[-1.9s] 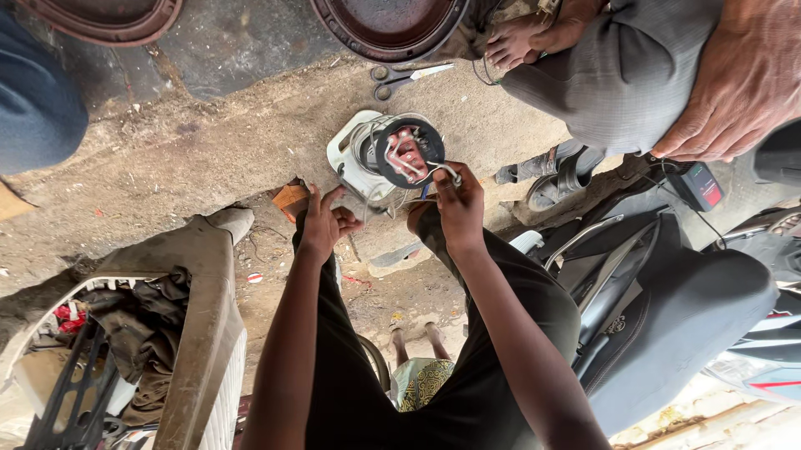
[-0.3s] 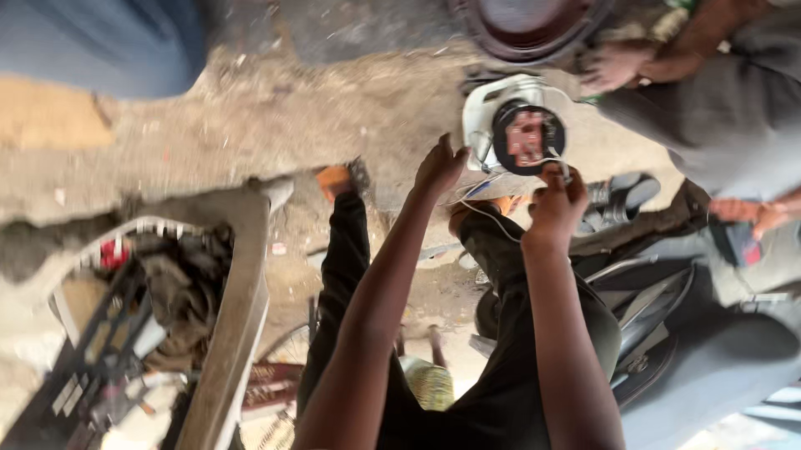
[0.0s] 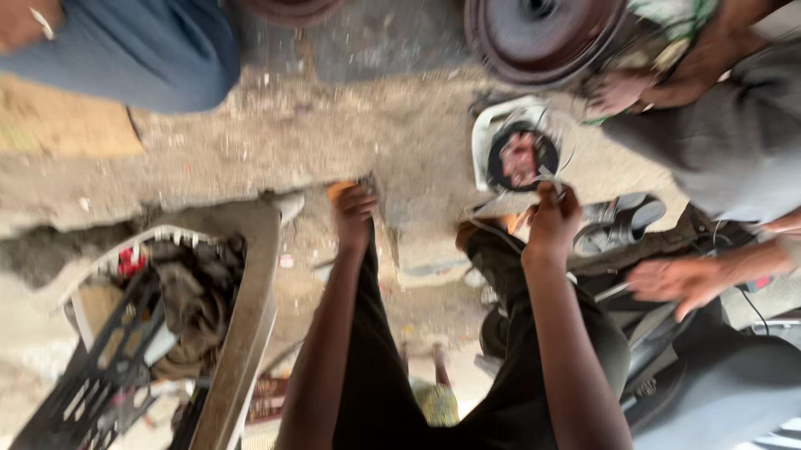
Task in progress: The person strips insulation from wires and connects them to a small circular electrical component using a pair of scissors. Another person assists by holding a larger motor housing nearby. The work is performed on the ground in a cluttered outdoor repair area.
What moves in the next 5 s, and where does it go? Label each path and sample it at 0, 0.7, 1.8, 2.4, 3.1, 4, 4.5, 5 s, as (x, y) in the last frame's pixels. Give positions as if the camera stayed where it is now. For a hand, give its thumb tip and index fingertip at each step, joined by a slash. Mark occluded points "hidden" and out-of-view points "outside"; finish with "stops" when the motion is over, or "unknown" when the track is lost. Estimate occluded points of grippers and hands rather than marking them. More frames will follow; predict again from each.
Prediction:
round black electrical component with pink terminal block: (523, 157) (517, 188) (526, 191) (582, 206) (533, 217) (546, 174) (474, 150) (464, 145)
white power cord: (548, 177) (585, 195) hidden outside (720, 399) outside (763, 403) outside
left hand: (360, 192)/(362, 184) (405, 120)/(416, 79) (366, 144)/(372, 107) (415, 142)/(419, 98) (514, 210)/(507, 219) (563, 191)/(560, 185) (460, 156)/(461, 151) (413, 210)/(413, 192)
right hand: (545, 185)/(541, 188) (559, 216)/(562, 201) (571, 204)/(580, 178) (638, 259)/(649, 230) (578, 280)/(584, 271) (579, 279)/(571, 263) (506, 244)/(514, 236) (485, 197)/(496, 181)

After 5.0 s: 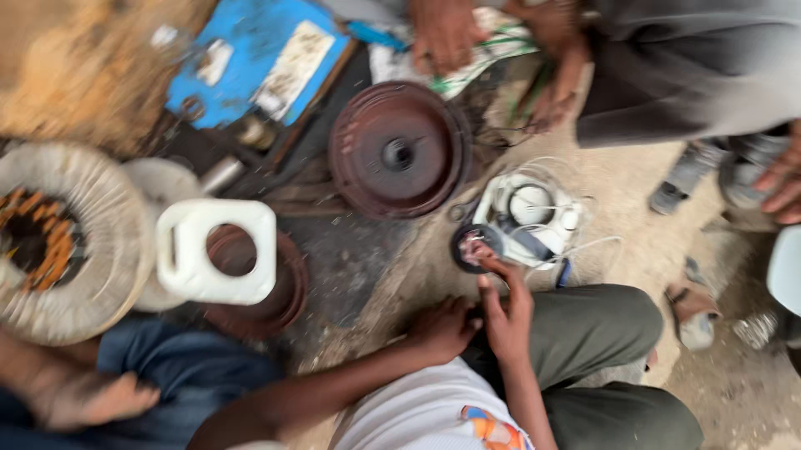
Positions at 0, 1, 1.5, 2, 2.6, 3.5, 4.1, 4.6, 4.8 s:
round black electrical component with pink terminal block: (476, 247) (476, 247) (476, 247) (479, 247) (518, 276) (528, 274) (538, 274) stops
grey-handled scissors: (468, 205) (468, 205) (468, 205) (468, 205) (470, 219) (465, 247) (526, 329) (545, 343) (541, 342)
white power cord: (588, 243) (588, 243) (633, 247) (619, 253) (630, 259) (622, 252) (613, 250) stops
left hand: (474, 323)/(466, 308) (483, 310)/(472, 298) (468, 268)/(459, 254) (476, 251)/(470, 220) (482, 241)/(467, 234) (495, 265)/(473, 267) (554, 345)/(538, 339) (567, 355)/(550, 343) (572, 344)/(575, 337)
right hand: (481, 278)/(482, 261) (381, 351)/(348, 302) (510, 291)/(522, 282) (512, 293)/(518, 289) (558, 299)/(560, 292) (569, 295)/(586, 281) (544, 363)/(562, 352) (539, 364)/(556, 361) (529, 362)/(548, 362)

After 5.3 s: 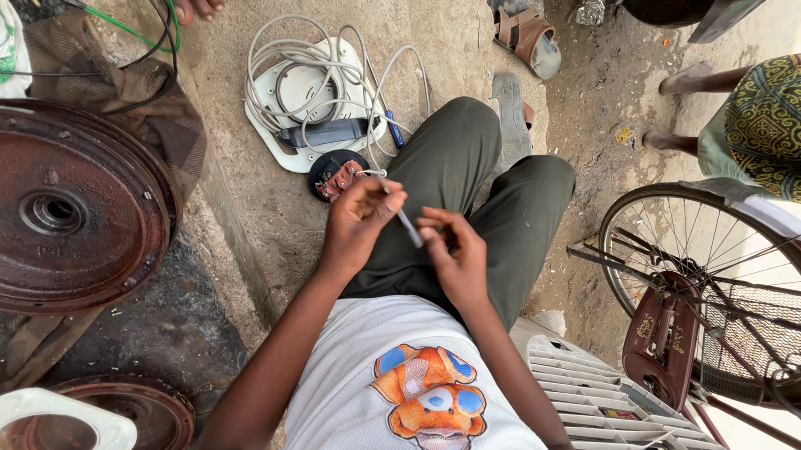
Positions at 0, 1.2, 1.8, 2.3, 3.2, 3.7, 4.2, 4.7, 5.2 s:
round black electrical component with pink terminal block: (338, 176) (342, 170) (335, 176) (319, 165) (216, 317) (206, 340) stops
grey-handled scissors: (403, 215) (424, 197) (405, 159) (389, 153) (240, 273) (264, 335) (284, 332) (308, 293) (320, 285)
white power cord: (384, 77) (384, 77) (384, 77) (384, 77) (384, 77) (384, 77) (342, 188) (357, 209) (353, 212)
left hand: (395, 198)/(397, 191) (333, 184)/(321, 184) (301, 185)/(307, 184) (278, 173)/(288, 175) (197, 332)/(203, 324) (225, 367)/(219, 362) (293, 312)/(294, 297) (301, 304)/(299, 296) (300, 303)/(299, 301)
right hand: (425, 232)/(426, 216) (431, 244)/(415, 250) (408, 187)/(429, 157) (388, 164)/(403, 144) (286, 256)/(262, 233) (298, 289)/(274, 283) (315, 297)/(297, 284) (352, 270)/(330, 249) (367, 275)/(352, 247)

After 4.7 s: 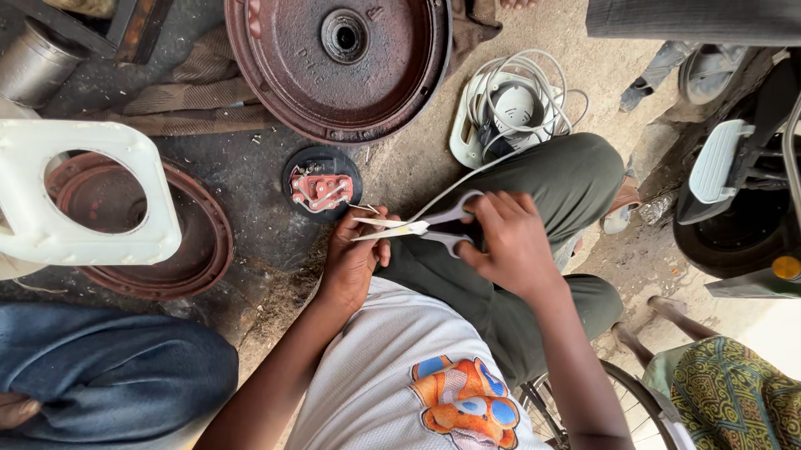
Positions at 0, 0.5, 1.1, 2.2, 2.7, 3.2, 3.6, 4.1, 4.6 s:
grey-handled scissors: (421, 228) (437, 232) (428, 219) (421, 211) stops
white power cord: (448, 191) (443, 189) (448, 187) (449, 189) (449, 187) (450, 186) (449, 187) (496, 145) (409, 220)
left hand: (380, 223)/(382, 215) (382, 222)/(379, 218) (386, 223)/(386, 216) (388, 223)/(390, 215) (390, 222)/(391, 216) (389, 222)/(392, 218) (387, 221)/(395, 214) stops
right hand: (464, 245)/(477, 217) (479, 262)/(491, 232) (472, 253)/(483, 229) (464, 232)/(474, 200) (461, 230)/(472, 192) (463, 222)/(473, 196) (467, 228)/(474, 190) (463, 229)/(468, 187) (461, 219)/(466, 185)

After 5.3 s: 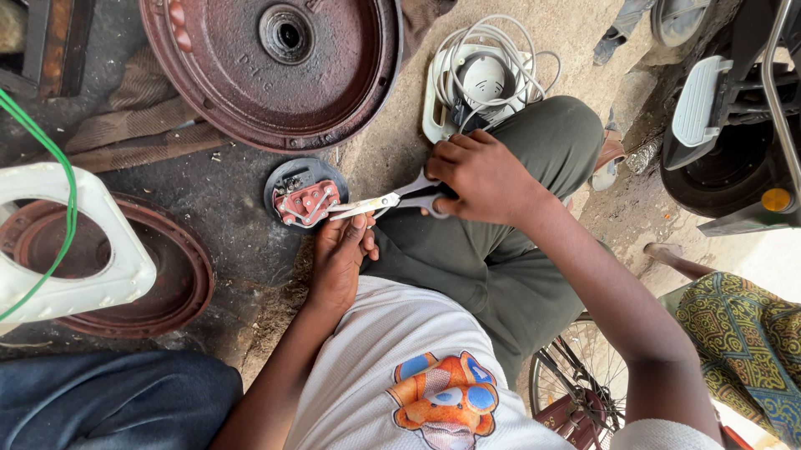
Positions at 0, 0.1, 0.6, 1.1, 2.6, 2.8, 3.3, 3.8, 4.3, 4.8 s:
grey-handled scissors: (392, 199) (391, 199) (396, 206) (401, 200) (418, 134) (417, 137) (414, 134) (424, 129) stops
white power cord: (382, 212) (420, 175) (418, 171) (423, 167) (413, 181) (410, 181) (404, 175) (408, 173) stops
left hand: (358, 218)/(368, 212) (360, 218)/(365, 212) (367, 218)/(365, 212) (370, 221)/(371, 215) (368, 223)/(378, 215) (368, 225)/(378, 217) (373, 227)/(376, 223) stops
right hand: (437, 210)/(434, 169) (440, 217)/(435, 169) (441, 224)/(444, 177) (449, 204)/(446, 179) (463, 119)/(451, 105) (458, 117)/(446, 103) (448, 132)/(439, 118) (382, 224)/(390, 207) (387, 230)/(391, 217) (405, 207)/(415, 198)

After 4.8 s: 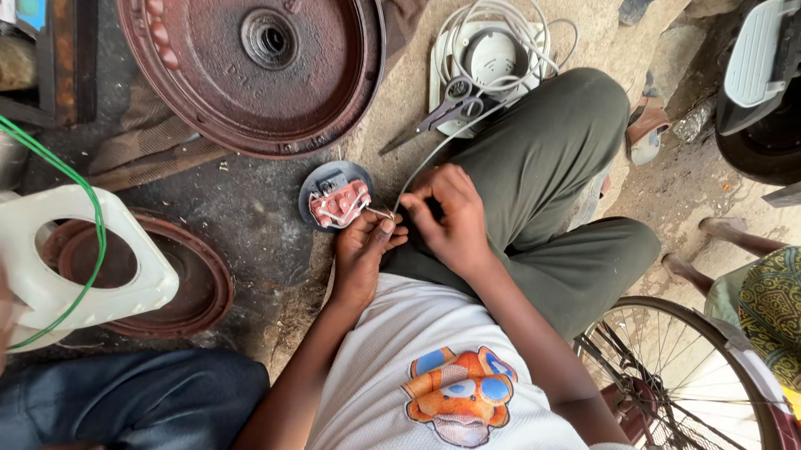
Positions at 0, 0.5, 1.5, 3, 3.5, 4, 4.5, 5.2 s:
round black electrical component with pink terminal block: (335, 198) (335, 198) (324, 192) (282, 189) stops
white power cord: (418, 170) (417, 167) (427, 149) (419, 160) stops
left hand: (388, 224)/(391, 219) (388, 225)/(390, 222) (375, 219)/(381, 217) (325, 224)/(333, 221) stops
right hand: (410, 200)/(419, 190) (415, 189)/(415, 202) (381, 208)/(389, 203) (348, 226)/(349, 214) (340, 210)/(322, 200) (318, 201)/(317, 195) (326, 201)/(315, 198) (327, 215)/(313, 206)

